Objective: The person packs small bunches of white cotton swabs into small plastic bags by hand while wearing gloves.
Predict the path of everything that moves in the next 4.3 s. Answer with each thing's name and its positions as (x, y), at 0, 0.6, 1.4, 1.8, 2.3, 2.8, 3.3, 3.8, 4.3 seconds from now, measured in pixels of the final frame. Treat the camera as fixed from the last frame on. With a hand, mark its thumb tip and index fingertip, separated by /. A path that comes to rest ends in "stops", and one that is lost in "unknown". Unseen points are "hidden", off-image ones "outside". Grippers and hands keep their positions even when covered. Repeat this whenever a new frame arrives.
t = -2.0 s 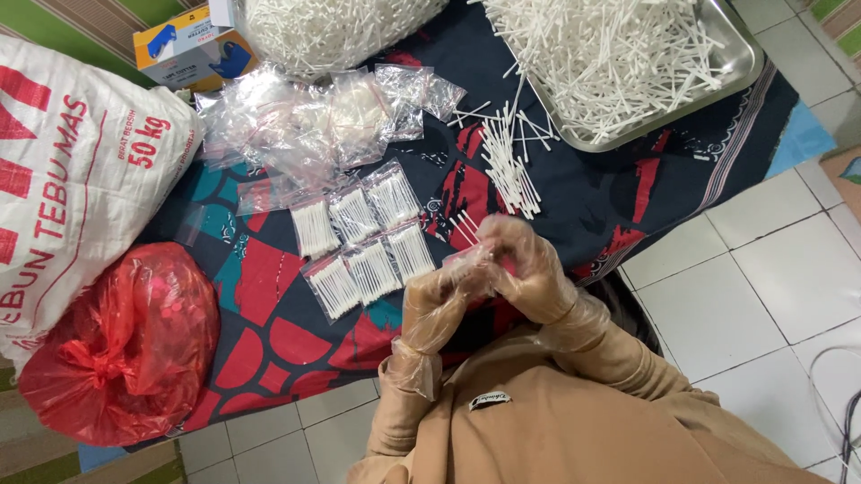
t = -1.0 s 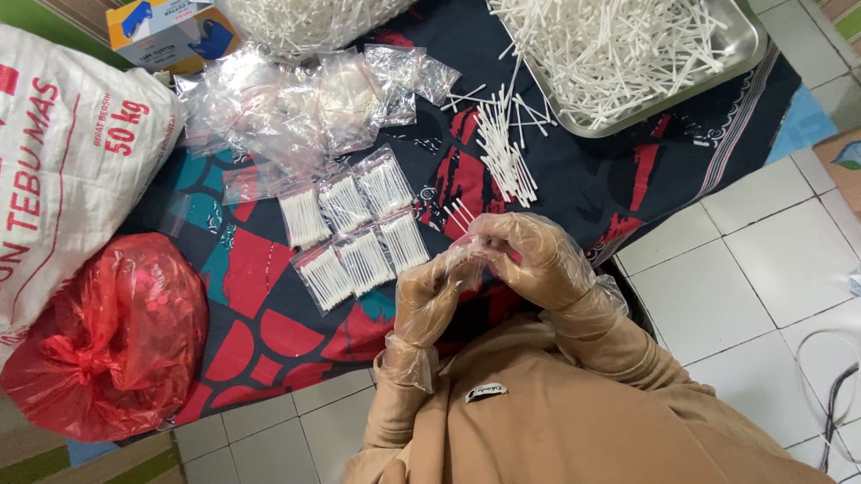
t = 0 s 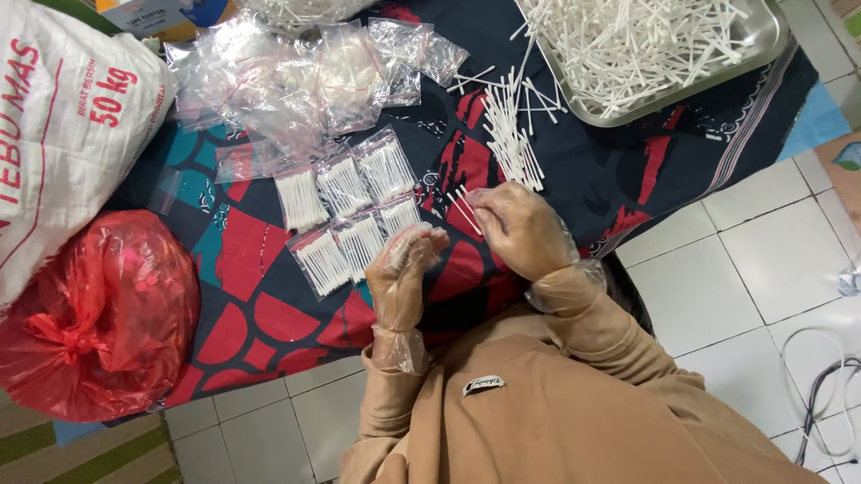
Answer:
small clear zip bag of cotton swabs: (408, 250) (426, 253) (458, 259) (457, 259) (449, 258) (419, 255) (441, 260) (450, 264) (418, 257)
white cotton swab: (470, 198) (471, 199) (470, 242) hidden hidden hidden hidden hidden hidden
white cotton swab: (465, 204) (465, 204) (465, 204) (465, 204) (465, 204) (467, 208) (482, 240) hidden hidden
left hand: (428, 240)/(428, 230) (444, 241)/(458, 234) (479, 253)/(484, 245) (480, 255)/(480, 230) (470, 254)/(478, 255) (435, 248)/(443, 237) (460, 253)/(467, 240) (472, 264)/(482, 247) (434, 249)/(442, 238)
right hand: (472, 210)/(474, 207) (481, 206)/(482, 200) (475, 233)/(480, 231) (485, 240)/(478, 237) (463, 233)/(457, 230) (479, 211)/(486, 210) (491, 223)/(494, 203) (446, 261)/(452, 254) (451, 221)/(449, 213)

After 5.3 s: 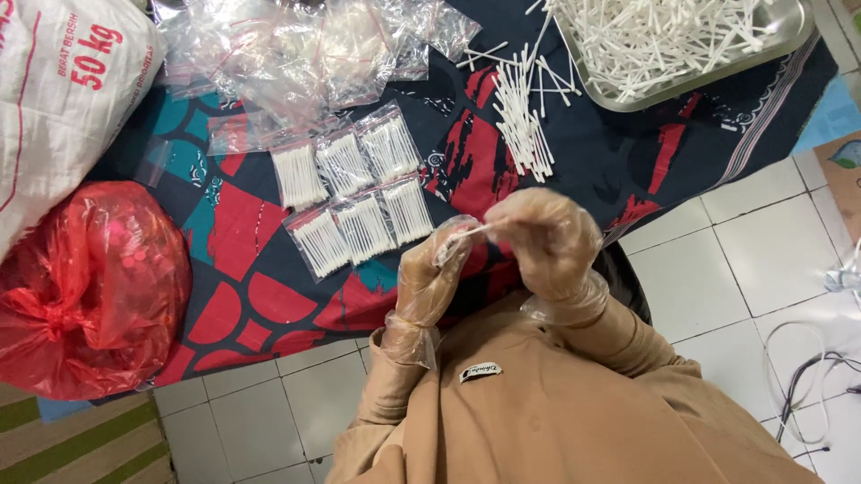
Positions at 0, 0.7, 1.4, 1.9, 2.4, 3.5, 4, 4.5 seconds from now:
small clear zip bag of cotton swabs: (452, 246) (457, 253) (448, 253) (456, 244) (469, 226) (509, 215) (507, 218) (482, 213)
white cotton swab: (472, 231) (467, 248) hidden hidden hidden hidden hidden hidden
white cotton swab: hidden hidden hidden hidden hidden (576, 151) (582, 177) (531, 183)
left hand: (468, 238)/(476, 225) (483, 256)/(487, 230) (473, 261)/(478, 237) (475, 249)/(491, 236) (514, 222)/(510, 207) (541, 215)/(543, 203) (540, 217)/(539, 203) (508, 199)/(514, 188)
right hand: (488, 218)/(499, 223) (479, 239)/(474, 237) (454, 263)/(447, 257) (454, 263)/(440, 258) (553, 161)/(561, 145) (563, 175)/(589, 112) (599, 159)/(618, 147) (533, 187)/(534, 188)

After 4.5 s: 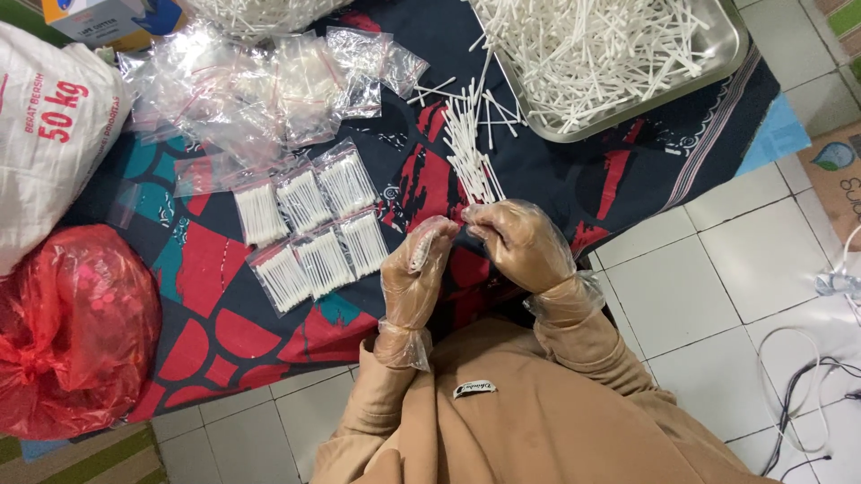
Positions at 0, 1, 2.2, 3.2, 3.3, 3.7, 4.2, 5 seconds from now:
small clear zip bag of cotton swabs: (422, 250) (422, 258) (463, 258) (454, 260) (452, 260) (438, 251) (464, 247) (464, 263)
white cotton swab: (467, 219) (475, 232) (484, 244) hidden hidden hidden hidden hidden
left hand: (447, 235)/(452, 224) (450, 238)/(452, 232) (487, 255)/(491, 243) (476, 257)/(476, 255) (474, 256)/(477, 251) (455, 245)/(467, 223) (457, 259)/(449, 253) (464, 247)/(460, 243)
right hand: (470, 223)/(470, 224) (502, 230)/(503, 229) (485, 229)/(486, 238) (461, 248)/(468, 254) (462, 250)/(466, 253) (459, 256)/(459, 238) (462, 245)/(459, 238) (465, 251)/(466, 242)

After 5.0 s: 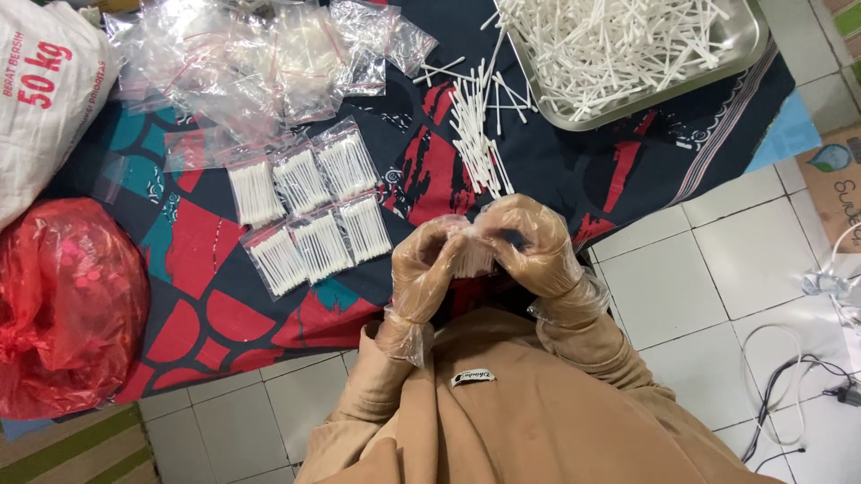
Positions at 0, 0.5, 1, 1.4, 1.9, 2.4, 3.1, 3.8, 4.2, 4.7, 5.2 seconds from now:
small clear zip bag of cotton swabs: (470, 250) (481, 249) (481, 260) (476, 254) (464, 249) (460, 246) (471, 225) (478, 207) (480, 207) (337, 188) (300, 161)
left hand: (469, 234)/(465, 229) (482, 258)/(480, 252) (484, 252)/(485, 263) (466, 254)/(477, 253) (448, 239)/(460, 233) (441, 233)/(452, 235) (461, 230)/(480, 227) (467, 205)/(482, 197) (471, 218)/(478, 213) (285, 207)/(295, 209) (256, 211)/(242, 205)
right hand: (471, 237)/(473, 228) (479, 235)/(485, 211) (474, 244)/(470, 241) (475, 239)/(474, 226) (473, 230)/(473, 232) (467, 224)/(462, 233) (470, 227)/(469, 220) (490, 197)/(467, 199) (490, 205)/(466, 211) (315, 196)/(315, 160) (285, 164)/(273, 121)

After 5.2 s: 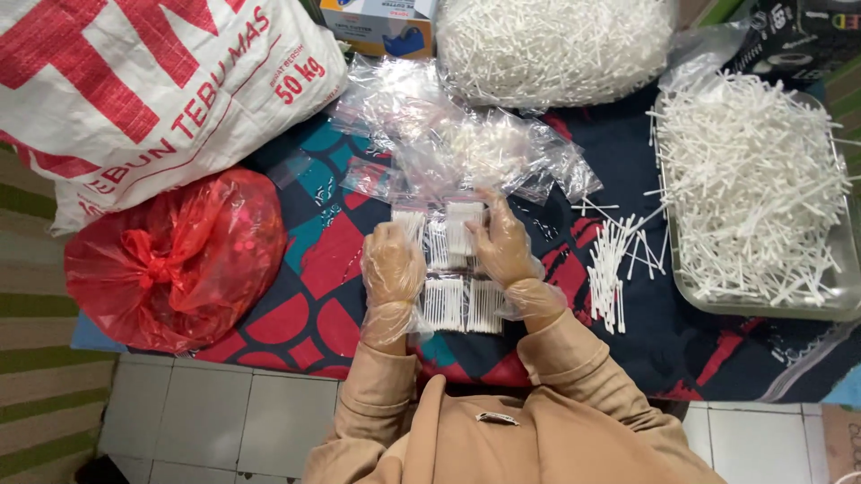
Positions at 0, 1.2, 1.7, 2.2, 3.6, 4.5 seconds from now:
small clear zip bag of cotton swabs: (464, 226) (490, 240) stops
left hand: (408, 248)/(400, 239) (516, 265)/(507, 241) (611, 328)/(621, 285) (622, 310)/(632, 283) (646, 330)/(645, 333) (632, 307)/(612, 310)
right hand: (466, 230)/(476, 195) (592, 259)/(606, 232) (623, 328)/(644, 294) (635, 312)/(638, 300) (628, 318)/(630, 310) (648, 316)/(656, 308)

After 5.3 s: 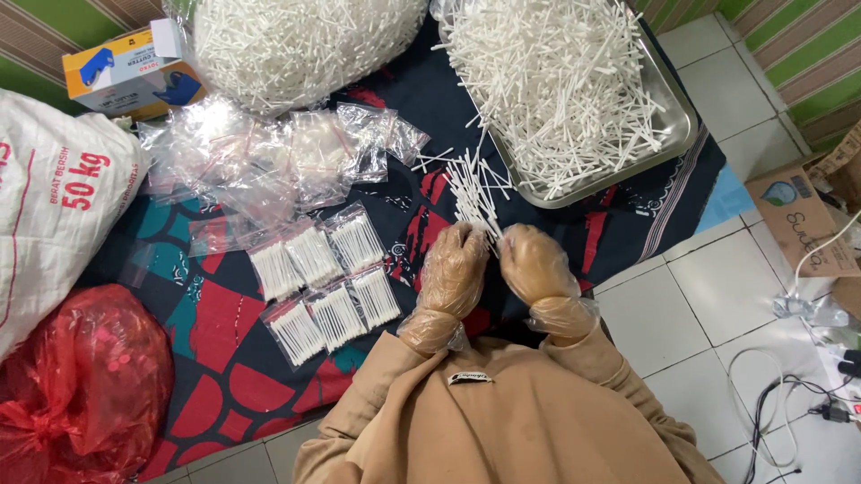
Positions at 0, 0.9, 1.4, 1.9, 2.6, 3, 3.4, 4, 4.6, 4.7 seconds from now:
white cotton swab: (494, 242) (494, 251) (451, 265) hidden hidden hidden hidden hidden hidden hidden
white cotton swab: hidden hidden hidden hidden (499, 233) (458, 273) (449, 263) hidden hidden hidden
left hand: (484, 251)/(480, 239) (472, 256)/(470, 237) (448, 263)/(447, 274) (471, 245)/(464, 246) (489, 237)/(488, 224) (457, 253)/(459, 254) (442, 265)/(441, 271) (473, 246)/(467, 229) (482, 253)/(479, 250) (473, 261)/(473, 257)
right hand: (502, 246)/(509, 243) (497, 248)/(498, 243) (459, 280)/(454, 270) (506, 236)/(511, 227) (510, 233)/(505, 237) (469, 269)/(468, 264) (452, 280)/(449, 269) (491, 228)/(496, 225) (493, 253)/(493, 254) (483, 260)/(484, 259)

